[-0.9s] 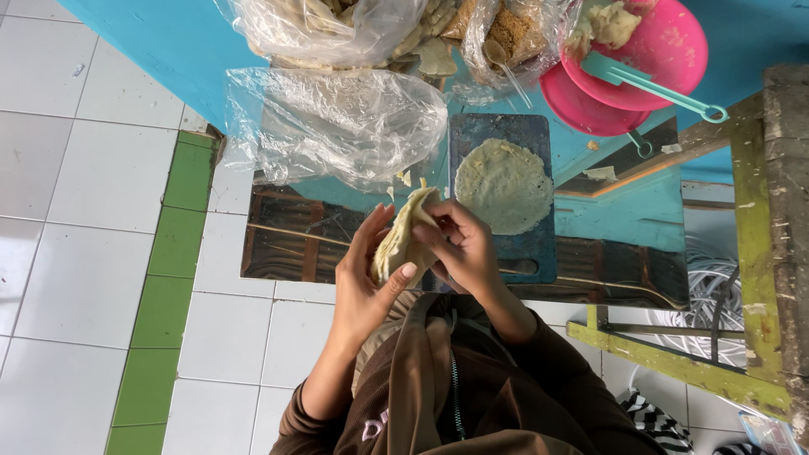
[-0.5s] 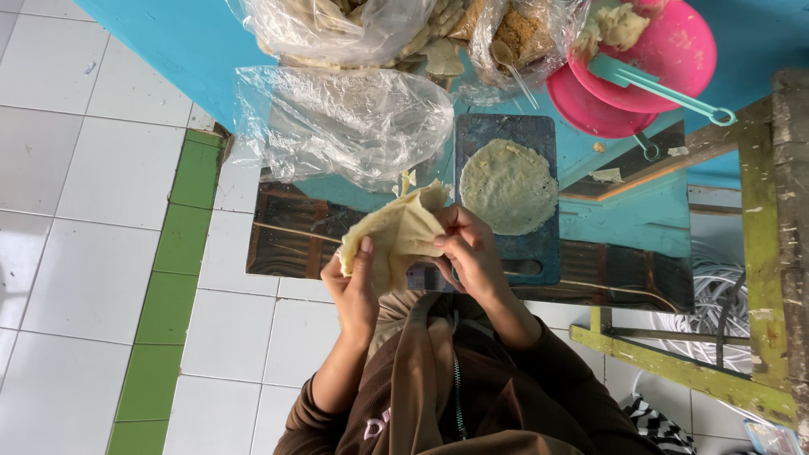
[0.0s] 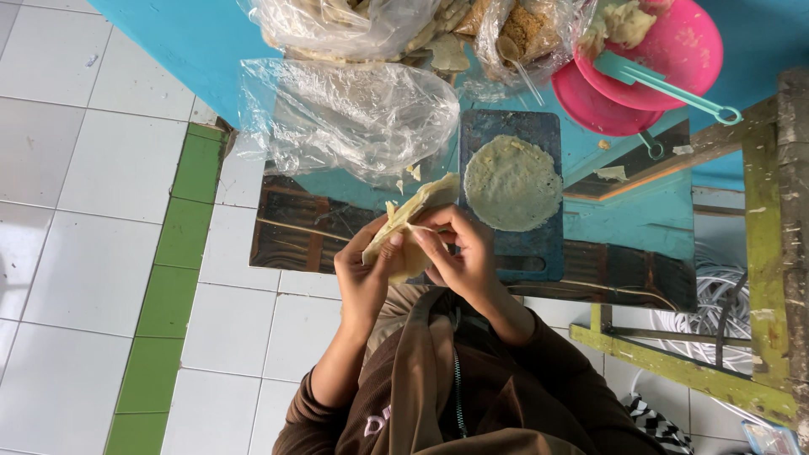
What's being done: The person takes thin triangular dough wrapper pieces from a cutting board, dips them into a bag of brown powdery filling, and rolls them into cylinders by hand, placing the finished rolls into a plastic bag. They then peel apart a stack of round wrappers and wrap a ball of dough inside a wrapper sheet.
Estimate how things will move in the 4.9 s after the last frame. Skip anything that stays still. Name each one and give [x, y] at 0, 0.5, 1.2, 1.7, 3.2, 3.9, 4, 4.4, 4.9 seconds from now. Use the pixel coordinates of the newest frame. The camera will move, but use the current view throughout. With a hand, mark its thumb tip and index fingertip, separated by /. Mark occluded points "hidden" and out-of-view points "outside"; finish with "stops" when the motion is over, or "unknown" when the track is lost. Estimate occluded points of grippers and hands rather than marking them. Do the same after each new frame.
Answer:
stack of round dough wrappers: [408, 225] [406, 225] [398, 229] [385, 228] [369, 220] [379, 218] [382, 219] [392, 213] [416, 201]
single thin round dough wrapper: hidden hidden [420, 233] [405, 237] [443, 217] [545, 183] [527, 200] [511, 190] [516, 184]
left hand: [400, 238]/[390, 214] [393, 242]/[390, 219] [380, 225]/[381, 214] [383, 246]/[374, 224] [328, 241]/[347, 217] [323, 235]/[348, 210] [326, 234]/[349, 210] [336, 219]/[368, 197] [341, 213]/[396, 183]
right hand: [423, 236]/[428, 228] [414, 241]/[422, 229] [425, 235]/[436, 238] [415, 235]/[421, 233] [476, 202]/[471, 201] [558, 149]/[559, 137] [535, 151]/[535, 143] [514, 154]/[523, 145] [513, 145]/[521, 123]

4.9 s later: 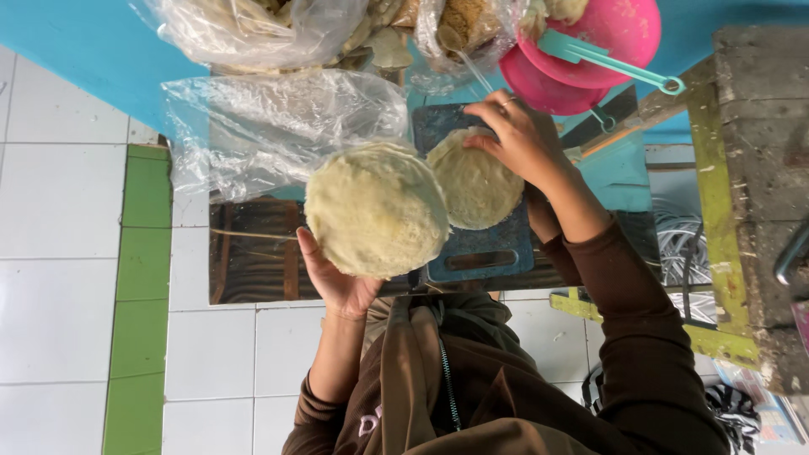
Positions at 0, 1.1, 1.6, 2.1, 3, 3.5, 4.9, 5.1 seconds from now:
stack of round dough wrappers: [377, 210] [386, 205] [394, 211] [404, 227] [382, 208] [483, 190] [506, 229] [462, 256]
empty clear plastic bag: [286, 126] [286, 126] [286, 126] [286, 126] [286, 126] [286, 126] [291, 163] [299, 174]
left hand: [299, 234]/[353, 193] [365, 277]/[412, 233] [359, 281]/[399, 229] [373, 262]/[397, 234] [332, 248]/[371, 216] [376, 218]/[372, 182] [362, 220]/[346, 173] [361, 190]/[360, 181]
right hand: [467, 139]/[472, 116] [388, 258]/[392, 247] [401, 252]/[408, 234] [421, 243]/[426, 206] [405, 308]/[396, 260] [519, 189]/[520, 161] [534, 230]/[535, 196] [518, 251]/[503, 237]

